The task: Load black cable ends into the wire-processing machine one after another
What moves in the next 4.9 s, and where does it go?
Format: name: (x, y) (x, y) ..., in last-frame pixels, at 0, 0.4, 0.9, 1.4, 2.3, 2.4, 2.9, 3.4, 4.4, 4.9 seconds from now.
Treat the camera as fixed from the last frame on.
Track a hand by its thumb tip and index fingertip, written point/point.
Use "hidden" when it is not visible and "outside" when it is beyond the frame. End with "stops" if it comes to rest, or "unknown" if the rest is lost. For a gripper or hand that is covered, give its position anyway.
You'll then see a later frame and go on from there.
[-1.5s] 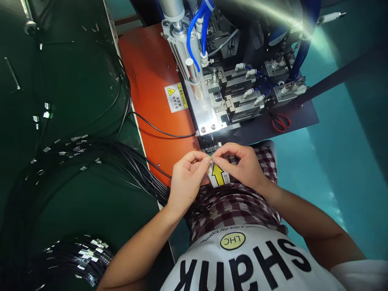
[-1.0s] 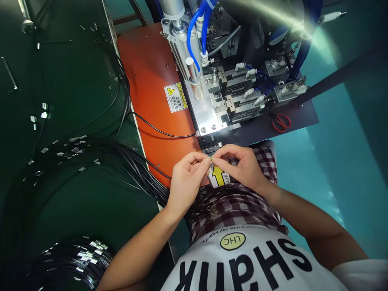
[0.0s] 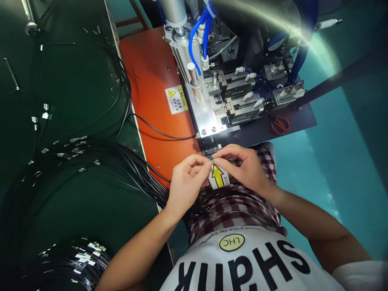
black cable: (159, 174) (160, 175) (159, 169) (165, 168) stops
left hand: (213, 162)/(209, 167) (214, 175)/(216, 173) (207, 154)/(214, 148) stops
right hand: (217, 161)/(215, 160) (222, 167)/(223, 172) (222, 143)/(223, 147) stops

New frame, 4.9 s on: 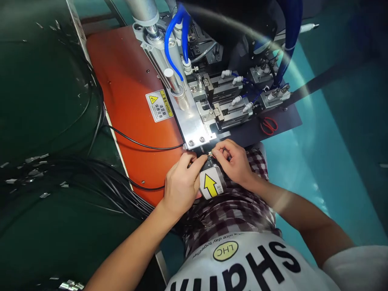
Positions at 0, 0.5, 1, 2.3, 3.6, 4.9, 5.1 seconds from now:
black cable: (149, 189) (150, 189) (150, 189) (140, 190) (141, 194) (147, 142) (147, 142)
left hand: (198, 166)/(206, 156) (199, 166)/(208, 156) (199, 166)/(208, 157) (186, 185)/(195, 166) (184, 180)/(186, 162) (88, 201)/(114, 192) unknown
right hand: (215, 151)/(215, 153) (218, 157)/(218, 159) (217, 150)/(218, 153) (215, 151)/(217, 156) (234, 165)/(228, 156) (242, 192)/(235, 183) (226, 202)/(216, 196)

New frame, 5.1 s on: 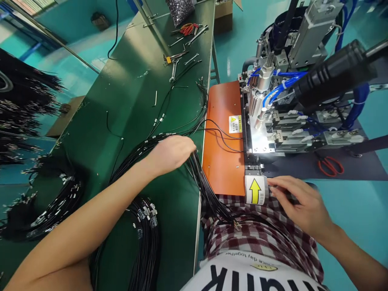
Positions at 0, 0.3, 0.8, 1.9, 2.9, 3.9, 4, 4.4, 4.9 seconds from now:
black cable: hidden (225, 186) (223, 168) (222, 165) (229, 160) stops
right hand: (275, 192)/(269, 182) (265, 193)/(253, 181) (263, 184)/(259, 175) (273, 175)/(272, 177) (270, 171)/(270, 172) (270, 170)/(270, 173) (269, 170)/(270, 173) (272, 170)/(271, 170) (267, 171)/(266, 172)

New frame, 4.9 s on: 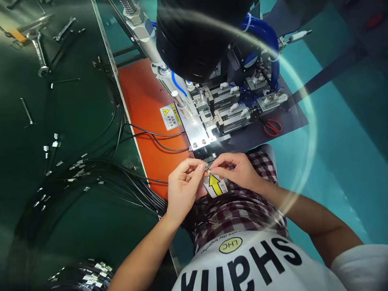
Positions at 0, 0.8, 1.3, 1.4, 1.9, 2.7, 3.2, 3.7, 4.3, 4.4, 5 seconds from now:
left hand: (205, 166)/(205, 167) (209, 171)/(208, 168) (208, 169)/(207, 170) (207, 169)/(206, 169) (206, 169)/(205, 171) (208, 171)/(207, 175) stops

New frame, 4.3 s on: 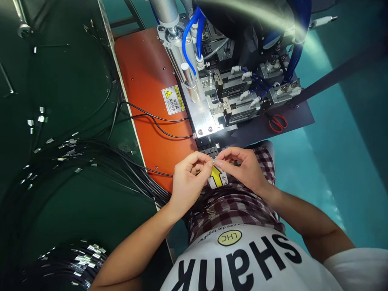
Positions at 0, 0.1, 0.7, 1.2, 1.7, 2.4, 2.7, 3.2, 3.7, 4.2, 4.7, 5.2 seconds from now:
black cable: (159, 173) (159, 173) (159, 173) (160, 173) (159, 173) (160, 173) (159, 173) (160, 174) (160, 168) (161, 151) stops
left hand: (215, 162)/(212, 166) (215, 162)/(212, 166) (215, 163)/(212, 167) (215, 163)/(212, 167) (214, 162)/(211, 167) (214, 162)/(211, 167) (214, 162)/(210, 167) (215, 163)/(211, 167) (214, 163)/(212, 157) (206, 154)/(215, 147) stops
right hand: (216, 163)/(217, 163) (216, 163)/(217, 164) (215, 164)/(217, 164) (216, 164)/(217, 165) (216, 164)/(216, 163) (216, 164)/(217, 163) (217, 164)/(217, 165) (220, 163)/(218, 162) (222, 156)/(222, 159) (220, 144)/(221, 146) stops

